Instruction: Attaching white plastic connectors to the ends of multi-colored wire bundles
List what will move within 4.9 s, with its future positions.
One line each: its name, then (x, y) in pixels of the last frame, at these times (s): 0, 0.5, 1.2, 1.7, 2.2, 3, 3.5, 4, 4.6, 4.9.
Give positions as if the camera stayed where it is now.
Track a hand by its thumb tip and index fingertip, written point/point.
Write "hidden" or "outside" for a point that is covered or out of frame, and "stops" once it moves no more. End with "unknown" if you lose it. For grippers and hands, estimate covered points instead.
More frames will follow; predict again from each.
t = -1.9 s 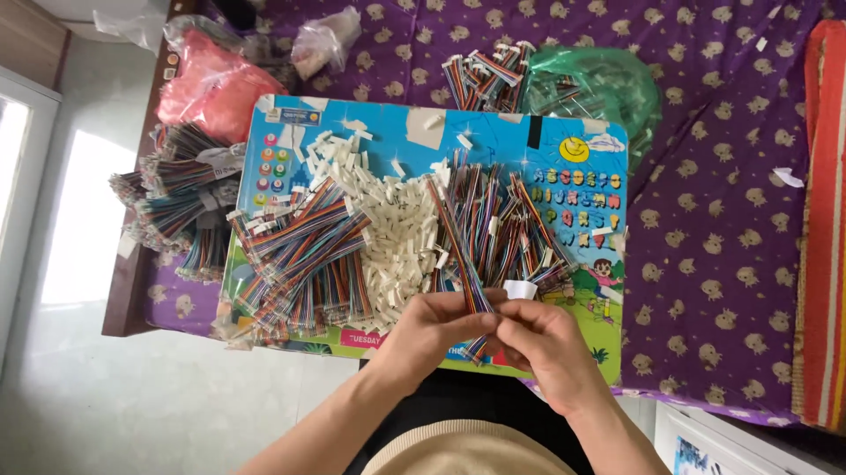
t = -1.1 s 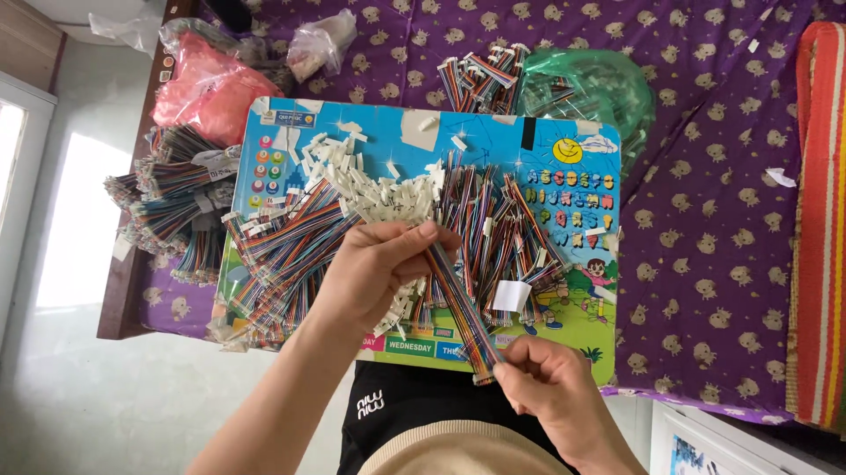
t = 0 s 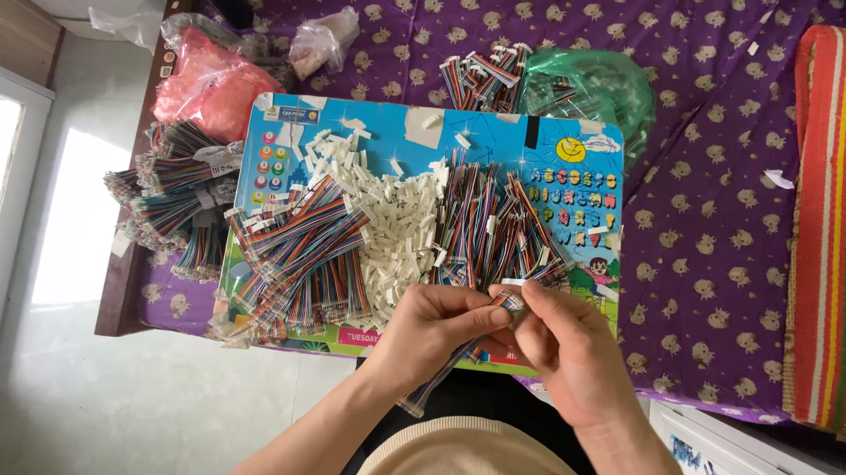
multi-colored wire ribbon: (459, 356) (433, 374) (426, 373) (415, 371) (411, 373) (414, 374) (478, 347) (481, 355) (466, 343) (468, 339)
white plastic connector: (516, 302) (500, 336) (505, 348) (504, 357) (503, 365) (505, 359) (496, 352) (498, 356) (494, 349) (486, 343)
left hand: (506, 316)/(515, 327) (486, 352)/(493, 363) (490, 364)/(496, 374) (483, 369)/(483, 381) (480, 377)/(470, 389) (490, 375)/(480, 387) (482, 362)/(467, 380) (479, 358)/(465, 383) (472, 350)/(450, 365) (475, 344)/(458, 357)
right hand: (532, 288)/(489, 290) (502, 352)/(483, 337) (508, 353)/(492, 341) (514, 358)/(496, 344) (510, 369)/(497, 355) (509, 363)/(503, 361) (497, 355)/(494, 350) (498, 363)/(495, 358) (496, 353)/(495, 342) (489, 347)/(488, 341)

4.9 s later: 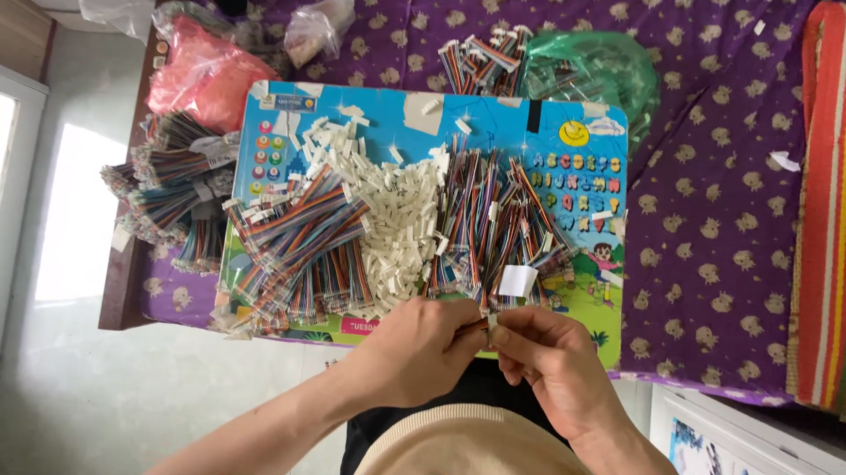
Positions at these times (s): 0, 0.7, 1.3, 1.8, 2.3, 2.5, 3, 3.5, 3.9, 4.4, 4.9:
multi-colored wire ribbon: (473, 326) (317, 236) hidden hidden hidden hidden hidden hidden hidden hidden hidden
multi-colored wire ribbon: hidden (474, 238) (473, 239) (506, 237) (509, 244) (494, 243) (487, 244) (485, 298) (484, 353) (475, 356) (476, 359)
left hand: (481, 332)/(463, 345) (412, 241)/(408, 221) (485, 252)/(470, 273) (506, 310)/(527, 313) (517, 318)/(532, 313) (521, 304)/(525, 320) (514, 301)/(496, 326) (494, 256)/(507, 271) (528, 321)/(537, 323) (524, 320)/(512, 341) (518, 318)/(532, 323)
right hand: (494, 334)/(493, 329) (467, 285)/(480, 294) (549, 268)/(523, 263) (517, 313)/(504, 324) (515, 321)/(497, 334) (510, 321)/(507, 350) (503, 325)/(509, 363) (520, 358)/(504, 377) (557, 282)/(556, 357) (542, 283)/(493, 289) (528, 283)/(500, 291)

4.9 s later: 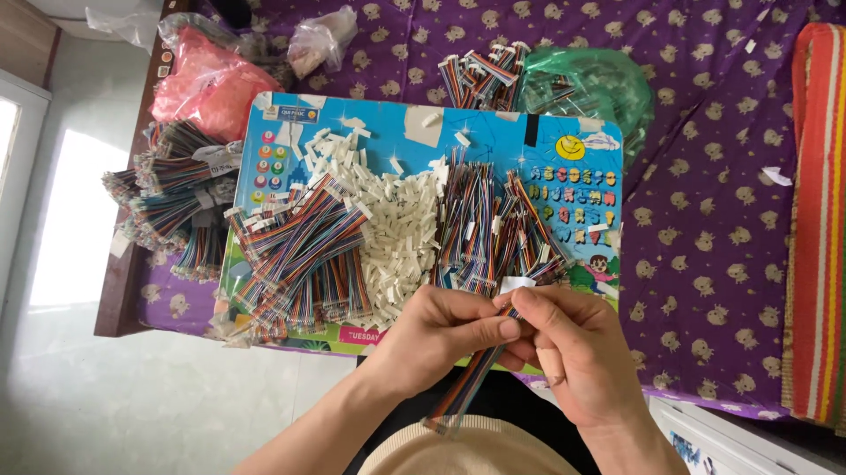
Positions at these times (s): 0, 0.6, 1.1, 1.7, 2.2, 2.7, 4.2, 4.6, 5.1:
multi-colored wire ribbon: (473, 372) (447, 349) (390, 292) (352, 299) (356, 294) (370, 276) (371, 322) (377, 332) (385, 337)
handful of white plastic connectors: hidden hidden hidden (420, 212) (438, 203) (430, 248) (518, 334) (531, 347) (536, 358)
white plastic connector: hidden hidden hidden hidden hidden hidden (464, 308) (475, 320) (477, 331)
left hand: (515, 332)/(529, 337) (487, 327)/(495, 340) (411, 259)/(422, 262) (371, 262)/(386, 269) (377, 259)/(390, 269) (399, 234)/(409, 242) (438, 320)/(439, 333) (446, 331)/(449, 346) (456, 340)/(443, 354)
right hand: (525, 297)/(498, 305) (531, 329)/(516, 290) (500, 302)/(489, 288) (387, 211)/(398, 184) (423, 181)/(422, 202) (407, 217)/(402, 226) (479, 312)/(467, 295) (488, 327)/(477, 316) (488, 336)/(479, 327)

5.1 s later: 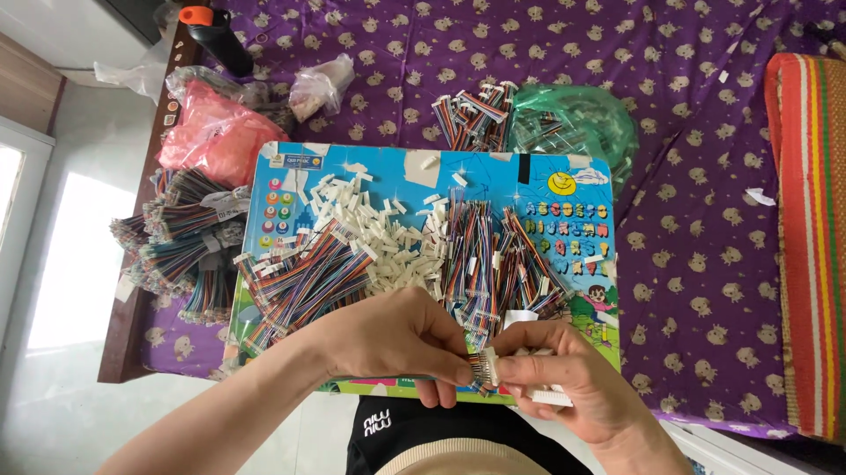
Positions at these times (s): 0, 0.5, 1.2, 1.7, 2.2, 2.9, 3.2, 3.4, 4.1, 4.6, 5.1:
multi-colored wire ribbon: (403, 377) (402, 378) (407, 380) (404, 384) (393, 379) (443, 373) (454, 371) (451, 370) (437, 344) (433, 347) (325, 261)
handful of white plastic connectors: (547, 391) (549, 386) (555, 396) (551, 403) (531, 394) (513, 393) (507, 398) (503, 399) (497, 385) (498, 383) (531, 365)
white plastic connector: (489, 365) (500, 351) (498, 368) (492, 376) (484, 367) (473, 363) (472, 366) (466, 365) (457, 348) (457, 347) (361, 245)
left hand: (471, 378)/(459, 392) (470, 384)/(458, 393) (476, 387)/(471, 399) (473, 390)/(459, 403) (463, 380)/(448, 394) (451, 372)/(433, 401) (455, 375)/(429, 406) (448, 374)/(425, 404) (444, 356)/(418, 373) (442, 354)/(414, 365) (358, 269)/(362, 253)
right hand: (500, 371)/(491, 361) (512, 359)/(499, 342) (511, 376)/(499, 362) (502, 383)/(493, 365) (487, 372)/(492, 364) (477, 362)/(480, 360) (472, 375)/(474, 367) (464, 375)/(470, 370) (459, 357)/(461, 349) (460, 352)/(457, 347) (526, 324)/(505, 342)

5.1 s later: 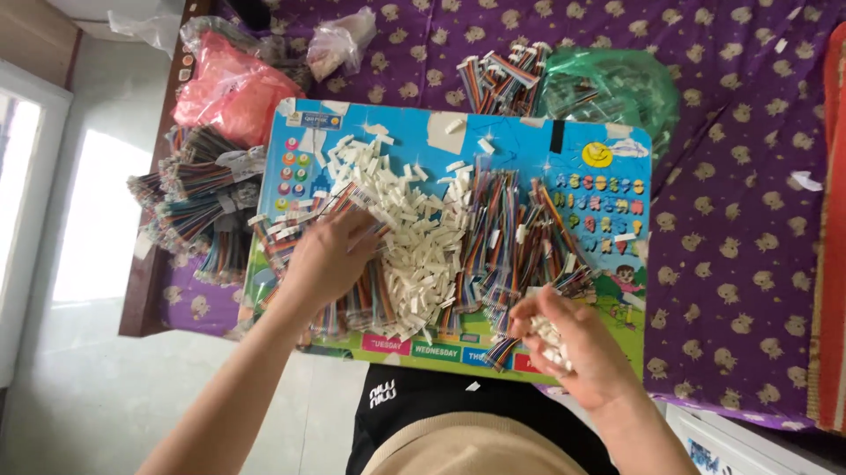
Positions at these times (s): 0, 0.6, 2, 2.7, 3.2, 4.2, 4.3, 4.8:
multi-colored wire ribbon: (337, 227) (325, 250) hidden hidden hidden hidden hidden hidden
multi-colored wire ribbon: hidden hidden (519, 262) (525, 283) (548, 261) (602, 274) (602, 269) (555, 292)
handful of white plastic connectors: (550, 343) (581, 358) (559, 370) (581, 401) (579, 381) (635, 387) (636, 389) (601, 416)
left hand: (371, 236)/(375, 220) (458, 390)/(456, 395) (532, 327)/(543, 331) (535, 334)/(565, 327) (552, 351)/(564, 342) (513, 413)/(497, 419) (577, 444)/(570, 441) (521, 350)/(533, 332)
right hand: (548, 301)/(523, 319) (566, 312)/(550, 329) (530, 335)/(525, 347) (547, 369)/(523, 313) (550, 347)/(539, 356) (602, 343)/(585, 351) (600, 344)/(585, 360) (550, 374)/(537, 385)

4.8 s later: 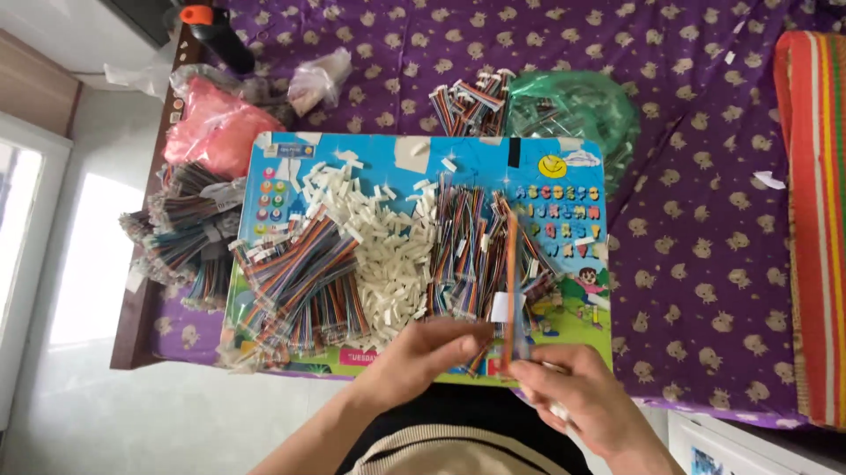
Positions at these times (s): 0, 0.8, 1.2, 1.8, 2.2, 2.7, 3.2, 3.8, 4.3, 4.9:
multi-colored wire ribbon: (513, 293) (480, 322) (468, 364) (464, 374) (460, 370) (458, 367) (443, 366) (434, 367) (424, 372) (399, 369)
handful of white plastic connectors: (560, 409) (545, 428) (570, 362) (555, 366) (544, 363) (534, 360) (532, 340) (522, 355) (529, 363) (545, 365)
white plastic connector: hidden hidden hidden hidden hidden hidden (505, 317) (483, 324) (484, 342) (490, 354)
left hand: (475, 346)/(493, 332) (469, 262)/(484, 263) (519, 328)/(517, 342) (514, 340)/(521, 352) (504, 332)/(513, 350) (501, 321)/(509, 338) (479, 346)/(487, 357) (475, 348)/(482, 360) (471, 362)/(480, 371) (467, 362)/(461, 379)
right hand: (511, 371)/(501, 384) (498, 392)/(481, 408) (550, 309)/(512, 303) (522, 311)/(523, 334) (509, 309)/(508, 337) (505, 302)/(507, 331) (514, 313)/(501, 304) (494, 319)/(484, 321) (491, 352)/(477, 343) (504, 355)/(485, 343)

